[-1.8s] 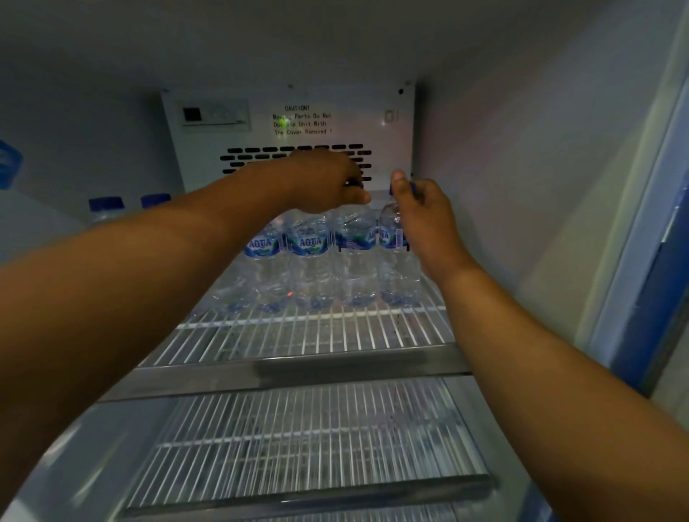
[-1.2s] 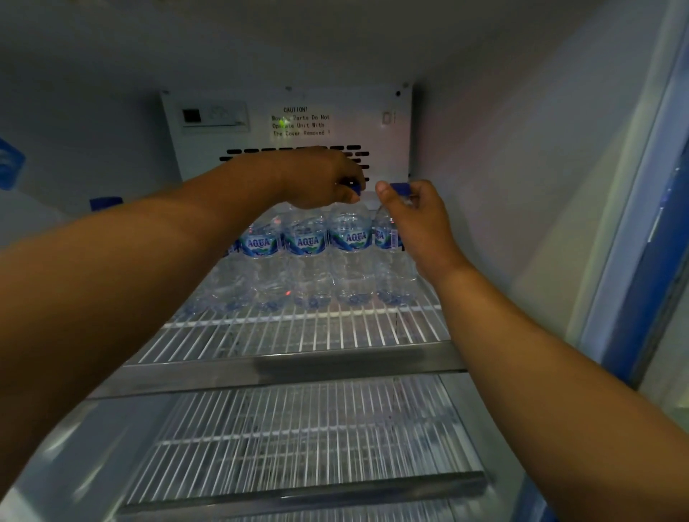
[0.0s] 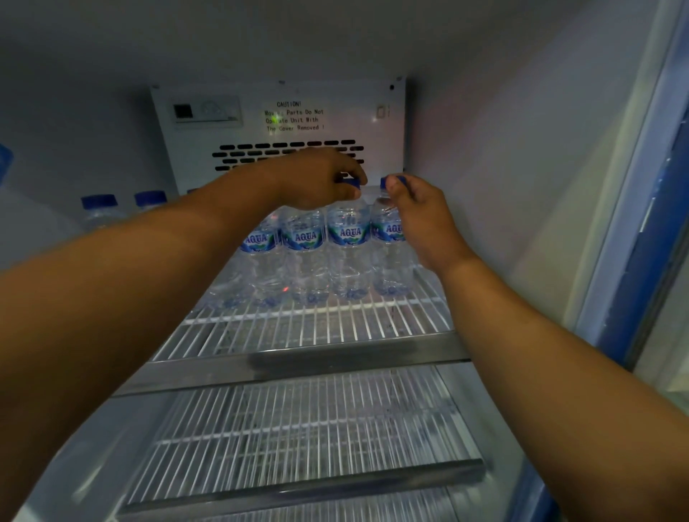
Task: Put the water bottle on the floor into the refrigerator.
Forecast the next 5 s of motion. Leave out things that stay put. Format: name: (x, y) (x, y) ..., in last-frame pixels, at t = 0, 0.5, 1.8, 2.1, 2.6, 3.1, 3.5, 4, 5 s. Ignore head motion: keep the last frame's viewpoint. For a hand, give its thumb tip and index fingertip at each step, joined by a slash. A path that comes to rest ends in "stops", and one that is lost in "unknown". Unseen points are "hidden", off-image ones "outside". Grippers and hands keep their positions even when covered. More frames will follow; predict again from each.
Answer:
clear Aqua water bottle with blue cap: hidden hidden hidden outside outside outside outside outside (441, 349)
left hand: (360, 189)/(366, 180) (358, 190)/(362, 175) outside unknown
right hand: (388, 178)/(378, 181) (389, 178)/(378, 181) outside outside outside outside outside outside (454, 216)/(459, 222)

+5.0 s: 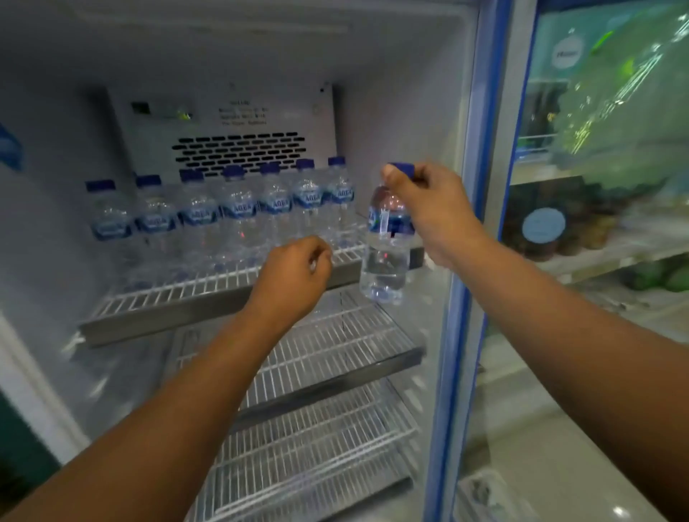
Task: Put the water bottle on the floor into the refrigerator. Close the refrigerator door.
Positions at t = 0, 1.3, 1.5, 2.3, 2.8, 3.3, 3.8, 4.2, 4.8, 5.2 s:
clear Aqua water bottle with blue cap: (389, 234) (370, 199) (370, 199) (369, 198) (370, 197) (370, 198) (376, 191) stops
blue-framed glass refrigerator door: (592, 258) (592, 258) (592, 258) (592, 258) (592, 258) (592, 258) (592, 258) (592, 258) (592, 258) outside
left hand: (327, 251)/(331, 252) (354, 240)/(346, 233) (354, 240)/(344, 242) (353, 241)/(343, 255) (353, 240)/(344, 256) (352, 241)/(342, 256) (369, 249)/(368, 237) (640, 327)/(611, 306) outside outside
right hand: (387, 163)/(389, 169) (358, 154)/(366, 158) (354, 155)/(368, 158) (353, 155)/(373, 157) (354, 161)/(375, 161) (354, 163)/(372, 159) (401, 259)/(397, 241) (658, 340)/(639, 313) outside outside

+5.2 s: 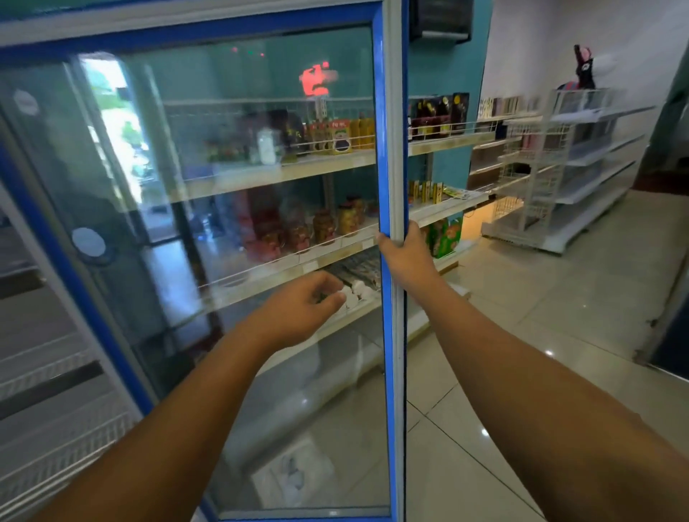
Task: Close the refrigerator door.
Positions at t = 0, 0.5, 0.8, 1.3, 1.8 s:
blue-framed glass refrigerator door: (237, 269) (200, 317) (99, 382) outside outside
left hand: (344, 292)/(345, 285) (270, 482)/(296, 410) unknown
right hand: (377, 232)/(394, 222) (354, 383)/(347, 373) unknown

